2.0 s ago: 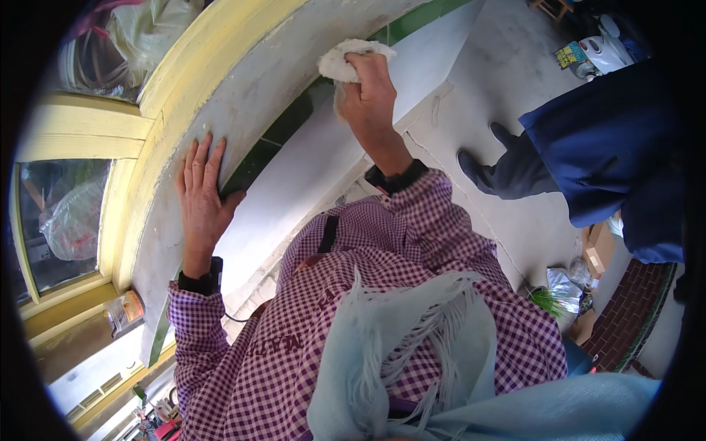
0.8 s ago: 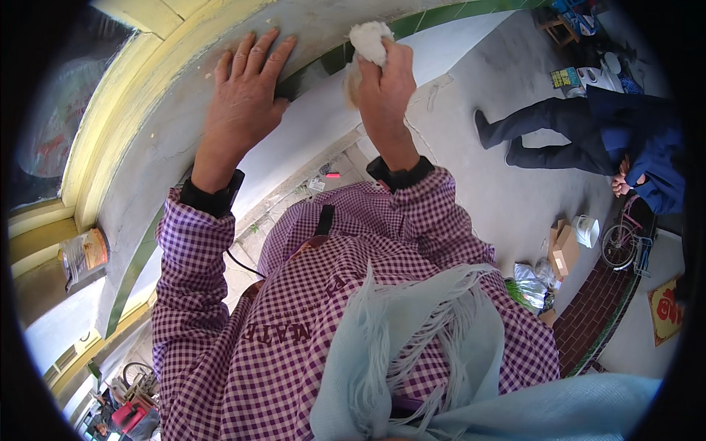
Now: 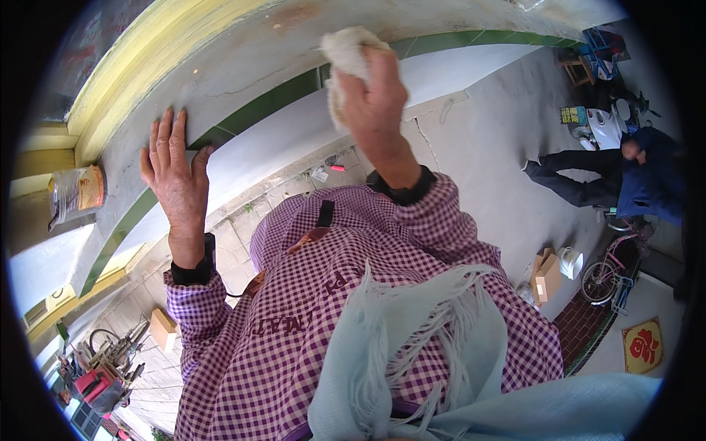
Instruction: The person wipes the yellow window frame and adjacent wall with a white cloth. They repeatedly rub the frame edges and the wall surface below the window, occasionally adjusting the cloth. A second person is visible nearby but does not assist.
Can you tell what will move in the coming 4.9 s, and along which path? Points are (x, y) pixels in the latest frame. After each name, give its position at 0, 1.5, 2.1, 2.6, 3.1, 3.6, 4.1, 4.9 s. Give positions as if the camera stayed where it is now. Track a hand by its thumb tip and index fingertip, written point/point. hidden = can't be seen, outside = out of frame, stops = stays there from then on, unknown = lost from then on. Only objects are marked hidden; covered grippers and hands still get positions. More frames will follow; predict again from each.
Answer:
white cloth: (349, 57) (448, 112) (430, 116) (464, 118) (483, 114) (508, 152) (510, 159) (521, 123)
left hand: (204, 147)/(182, 111) (222, 143)/(198, 100) (411, 130)/(407, 107) (465, 127)/(457, 99) (469, 124)/(470, 103) (483, 142)/(474, 121) (513, 140)/(500, 142) (531, 143)/(509, 118)
right hand: (343, 73)/(353, 58) (446, 103)/(449, 89) (450, 118)/(431, 83) (477, 110)/(452, 84) (498, 136)/(508, 103) (538, 144)/(528, 121) (518, 154)/(505, 135) (513, 154)/(522, 129)

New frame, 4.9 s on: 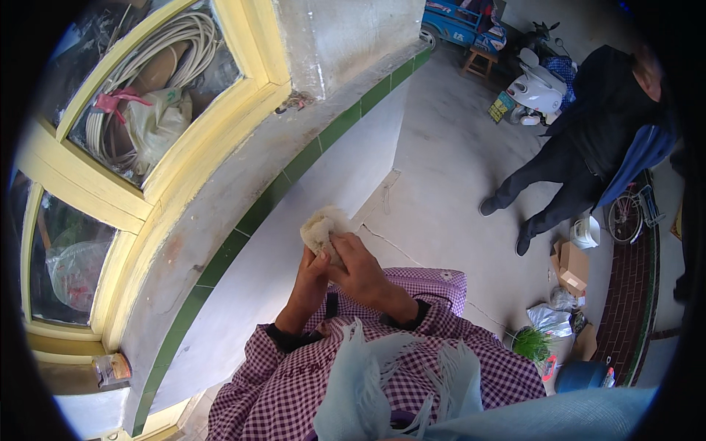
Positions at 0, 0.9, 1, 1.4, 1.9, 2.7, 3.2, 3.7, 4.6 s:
white cloth: (323, 232) (290, 231) (291, 233) (285, 228) (322, 185) (409, 58) (411, 95) (405, 71) (399, 102)
left hand: (324, 250)/(328, 226) (301, 249)/(290, 223) (300, 244)/(285, 215) (279, 231)/(273, 214) (314, 192)/(307, 177) (270, 163)/(264, 165) (267, 165)/(261, 167) (270, 160)/(262, 164) (263, 166)/(255, 169)
right hand: (326, 262)/(328, 235) (293, 259)/(288, 226) (293, 247)/(287, 219) (290, 250)/(286, 213) (325, 200)/(317, 178) (409, 66)/(417, 60) (407, 91)/(411, 90) (404, 79)/(407, 67) (396, 110)/(399, 102)

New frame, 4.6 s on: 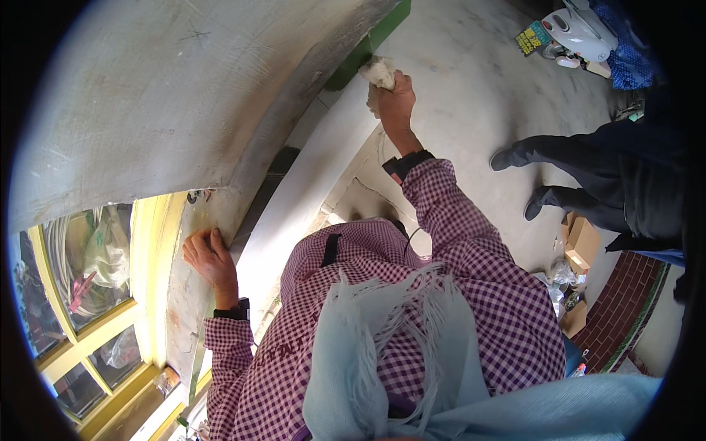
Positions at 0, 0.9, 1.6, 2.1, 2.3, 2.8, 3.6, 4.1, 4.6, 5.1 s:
white cloth: (378, 75) (312, 102) (380, 32) (423, 43) outside (439, 1) (427, 13) (399, 42) (394, 23) (276, 172)
left hand: (214, 230)/(209, 233) (213, 230)/(207, 231) (219, 230)/(214, 233) (214, 230)/(208, 232) (216, 231)/(210, 234) (217, 235)/(212, 237) (212, 240)/(208, 243) (205, 244)/(201, 245) (208, 239)/(202, 239) (206, 234)/(201, 236)
right hand: (375, 87)/(379, 75) (332, 117)/(325, 102) (387, 43)/(391, 28) (416, 51)/(426, 43) (415, 10)/(422, 1) outside (422, 11)/(414, 9) (396, 53)/(401, 44) (382, 42)/(394, 29) (295, 180)/(288, 170)

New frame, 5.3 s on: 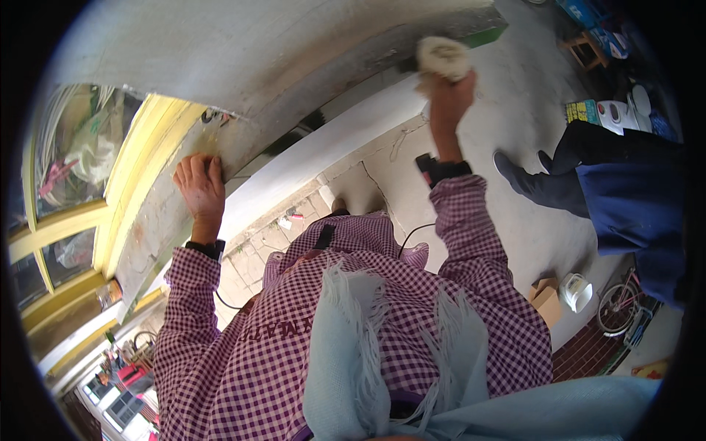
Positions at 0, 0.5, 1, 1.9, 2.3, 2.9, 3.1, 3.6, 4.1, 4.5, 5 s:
white cloth: (443, 60) (331, 126) (367, 108) (280, 174) (222, 236) (177, 264) (182, 253) (269, 153) (160, 222) (51, 189) hidden
left hand: (215, 159)/(209, 159) (219, 159)/(213, 158) (222, 156)/(216, 157) (268, 211)/(265, 198) (219, 240)/(217, 231) (181, 259)/(169, 266) (193, 238)/(179, 247) (284, 158)/(261, 154) (165, 221)/(152, 222) (59, 192)/(44, 197) unknown
right hand: (436, 68)/(448, 66) (313, 142)/(323, 124) (359, 109)/(375, 100) (284, 192)/(283, 171) (282, 161)/(271, 158) (302, 109)/(299, 106) (290, 118)/(288, 113) (258, 132)/(256, 130) (260, 134)/(259, 133) (267, 135)/(266, 133) (269, 139)/(267, 137)

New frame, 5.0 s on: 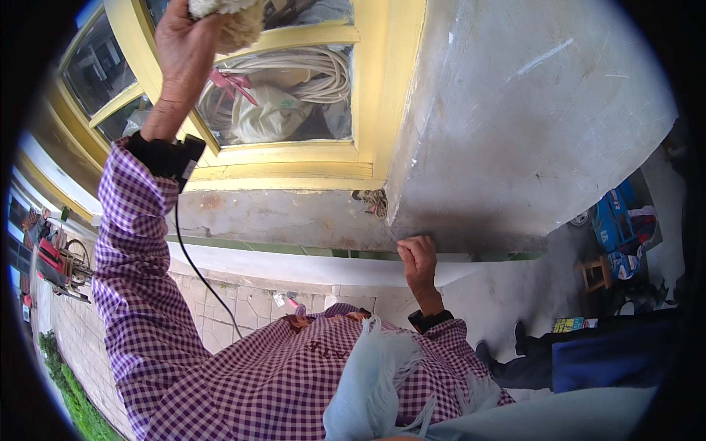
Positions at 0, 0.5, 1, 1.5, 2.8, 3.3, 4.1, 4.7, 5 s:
white cloth: (232, 15) (80, 65) outside (321, 30) (365, 21) (369, 43) (374, 72) (370, 164) (335, 168)
left hand: (228, 4)/outside (62, 83)/(67, 60) outside (308, 41)/(324, 23) (358, 36)/(351, 12) unknown

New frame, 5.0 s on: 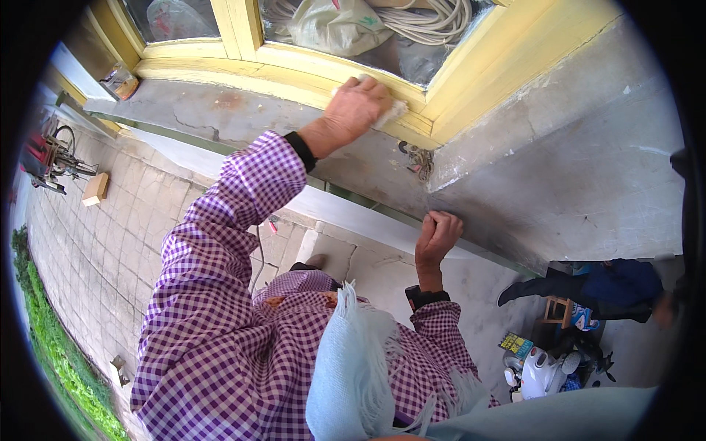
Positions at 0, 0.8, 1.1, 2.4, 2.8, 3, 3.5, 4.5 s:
white cloth: (388, 110) (272, 45) (314, 53) (473, 80) (439, 118) (507, 59) (488, 103) outside
left hand: (376, 110)/(383, 106) (263, 57)/(263, 50) (306, 66)/(308, 62) (463, 92)/(468, 81) (440, 118)/(452, 109) (496, 50)/(520, 29) (458, 113)/(490, 99) outside

